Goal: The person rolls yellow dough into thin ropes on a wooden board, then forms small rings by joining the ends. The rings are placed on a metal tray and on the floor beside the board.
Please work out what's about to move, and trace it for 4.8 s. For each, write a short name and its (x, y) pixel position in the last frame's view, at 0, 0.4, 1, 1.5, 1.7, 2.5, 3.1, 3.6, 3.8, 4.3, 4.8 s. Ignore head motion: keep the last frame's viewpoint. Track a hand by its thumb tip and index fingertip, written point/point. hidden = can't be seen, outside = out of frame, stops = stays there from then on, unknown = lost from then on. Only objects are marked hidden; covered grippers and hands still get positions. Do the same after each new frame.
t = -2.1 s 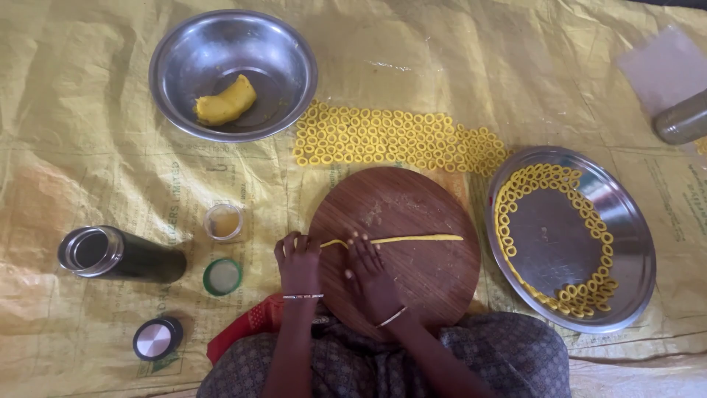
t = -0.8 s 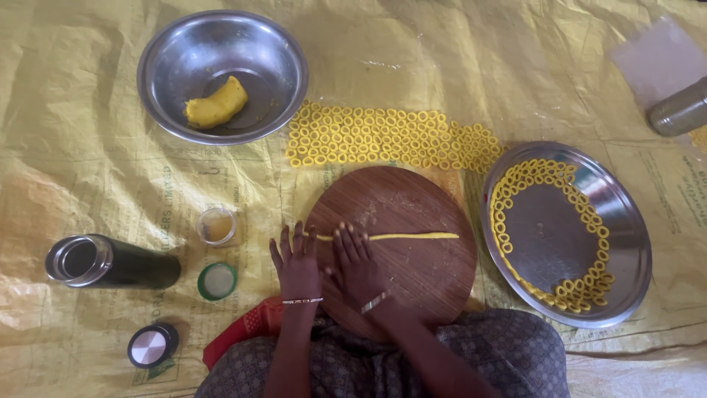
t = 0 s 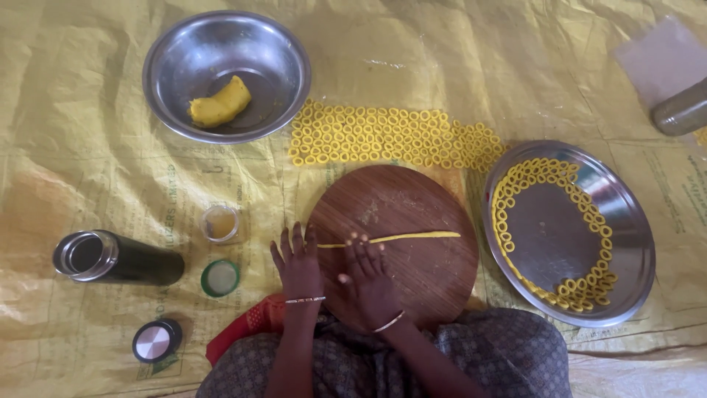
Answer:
left hand: (307, 256)/(311, 226) (311, 258)/(314, 226) (312, 258)/(312, 227) (312, 262)/(314, 229) (310, 258)/(312, 227) (308, 260)/(305, 227) (308, 260)/(306, 226) (379, 273)/(368, 234) (388, 273)/(374, 236) (389, 269)/(372, 231) (374, 266)/(362, 231)
right hand: (341, 278)/(350, 243) (338, 255)/(350, 219) (341, 277)/(359, 238) (345, 258)/(362, 221) (355, 285)/(371, 245) (363, 265)/(377, 227) (364, 255)/(381, 219) (381, 280)/(395, 243) (383, 273)/(394, 235) (389, 262)/(395, 230) (379, 269)/(387, 235)

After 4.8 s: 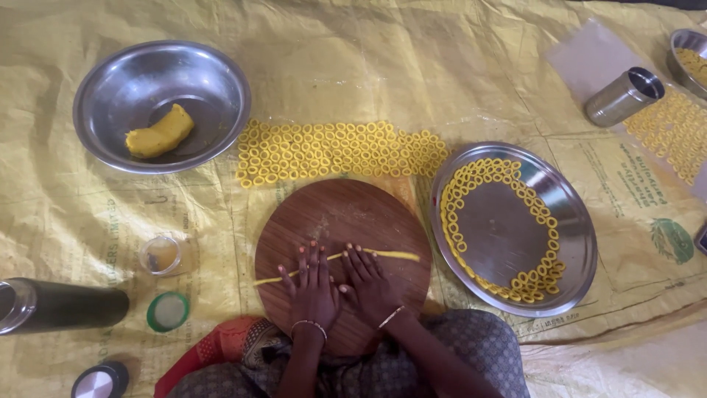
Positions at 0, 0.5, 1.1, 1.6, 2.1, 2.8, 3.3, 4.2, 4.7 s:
thin yellow dough rope: (337, 255) (336, 257) (334, 242) (336, 240) (339, 253) (340, 238) (341, 242) (346, 248) (346, 251)
right hand: (340, 284)/(346, 249) (340, 286)/(349, 250) (345, 260)/(357, 226) (351, 255)/(364, 221) (357, 279)/(372, 244) (357, 252)/(379, 216) (361, 258)/(383, 221) (370, 264)/(395, 229) (392, 259)/(399, 235)

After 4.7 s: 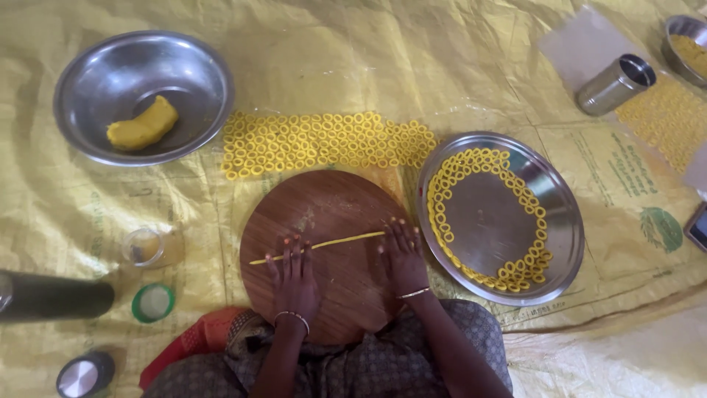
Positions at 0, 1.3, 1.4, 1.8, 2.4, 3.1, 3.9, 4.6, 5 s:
thin yellow dough rope: (336, 241) (352, 237) stops
small yellow dough ring: hidden hidden hidden hidden hidden hidden (305, 263) (290, 264) (295, 265)
left hand: (310, 273)/(303, 241) (299, 259)/(296, 254) (300, 258)/(296, 253) (299, 254)/(299, 252) (303, 257)/(302, 250) (310, 257)/(308, 251) (301, 259)/(300, 245) (290, 254)/(288, 251) (296, 254)/(293, 254)
right hand: (382, 250)/(389, 226) (327, 274)/(329, 258) (317, 280)/(321, 264) (323, 266)/(316, 258) (322, 261)/(320, 255) (317, 263)/(313, 257) (321, 269)/(310, 255) (309, 272)/(307, 264) (311, 260)/(307, 254)

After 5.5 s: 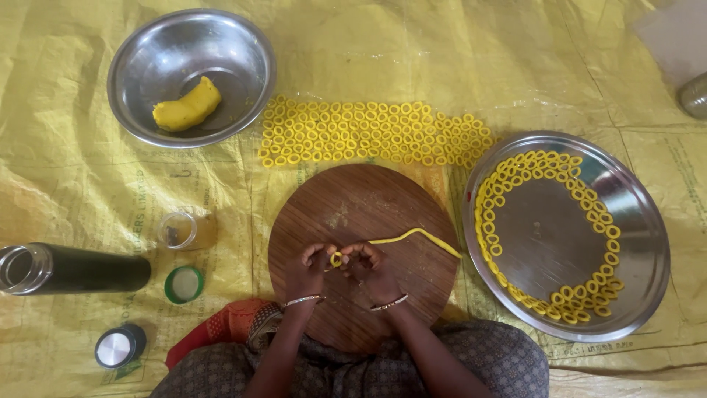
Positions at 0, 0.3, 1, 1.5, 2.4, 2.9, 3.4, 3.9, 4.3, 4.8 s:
small yellow dough ring: (336, 260) (339, 260) (339, 260) (340, 260) (292, 252) (290, 243) stops
left hand: (331, 248)/(334, 248) (335, 255)/(336, 248) (333, 253)/(338, 248) (332, 251)/(334, 249) (287, 254)/(289, 239) (332, 269)/(330, 254) (349, 250)/(346, 251) (349, 232)/(358, 244) (354, 241)/(354, 239) (356, 239)/(353, 238)
right hand: (346, 259)/(344, 253) (347, 257)/(346, 251) (347, 256)/(345, 252) (348, 257)/(346, 252) (362, 249)/(356, 244) (373, 254)/(366, 248) (362, 271)/(361, 261) (367, 258)/(365, 250) (382, 250)/(382, 244) (372, 250)/(368, 243)

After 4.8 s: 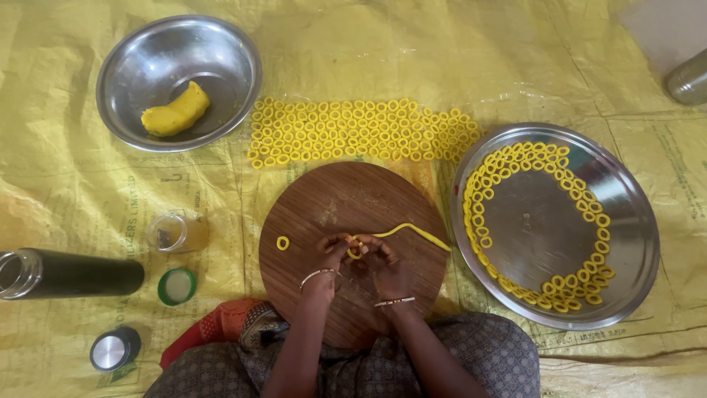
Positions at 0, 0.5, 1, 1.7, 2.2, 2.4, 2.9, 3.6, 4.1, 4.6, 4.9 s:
small yellow dough ring: hidden hidden (349, 256) (345, 250) (326, 248) (328, 249) (341, 251) (347, 245) (349, 243) stops
left hand: (349, 238)/(346, 237) (348, 239)/(349, 241) (350, 250)/(348, 240) (342, 254)/(343, 233) (327, 252)/(328, 234) (325, 245)/(323, 236) (336, 245)/(336, 238) (341, 243)/(340, 234) stops
right hand: (364, 247)/(360, 241) (358, 251)/(357, 246) (366, 253)/(358, 238) (361, 258)/(351, 246) (355, 260)/(349, 249) (344, 261)/(344, 255) (348, 256)/(344, 244) (360, 240)/(351, 234) (359, 241)/(355, 233) (360, 240)/(352, 239) (362, 240)/(358, 236)

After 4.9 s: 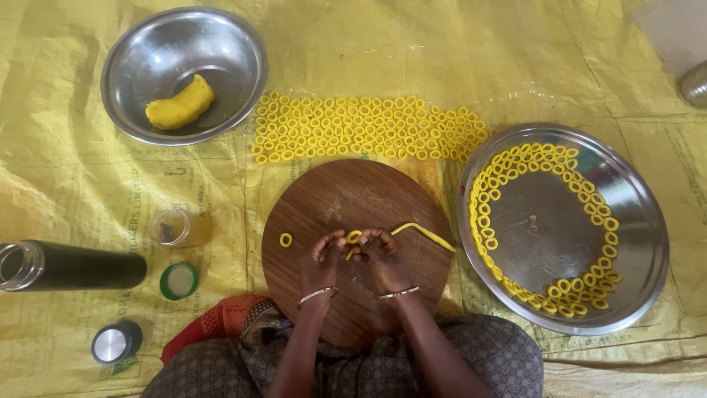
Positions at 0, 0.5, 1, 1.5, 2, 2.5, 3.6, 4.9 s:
small yellow dough ring: (353, 237) (343, 241) (347, 237) (353, 242) (313, 219) (292, 208) stops
left hand: (343, 239)/(344, 231) (331, 240)/(331, 229) (344, 237)/(342, 231) (347, 240)/(347, 234) (307, 221)/(308, 213) (311, 241)/(318, 223) (354, 229)/(362, 236) (372, 227)/(375, 223)
right hand: (365, 239)/(360, 235) (372, 237)/(369, 231) (369, 240)/(366, 231) (364, 241)/(359, 236) (379, 232)/(376, 224) (394, 234)/(391, 228) (379, 250)/(378, 239) (387, 235)/(385, 230)

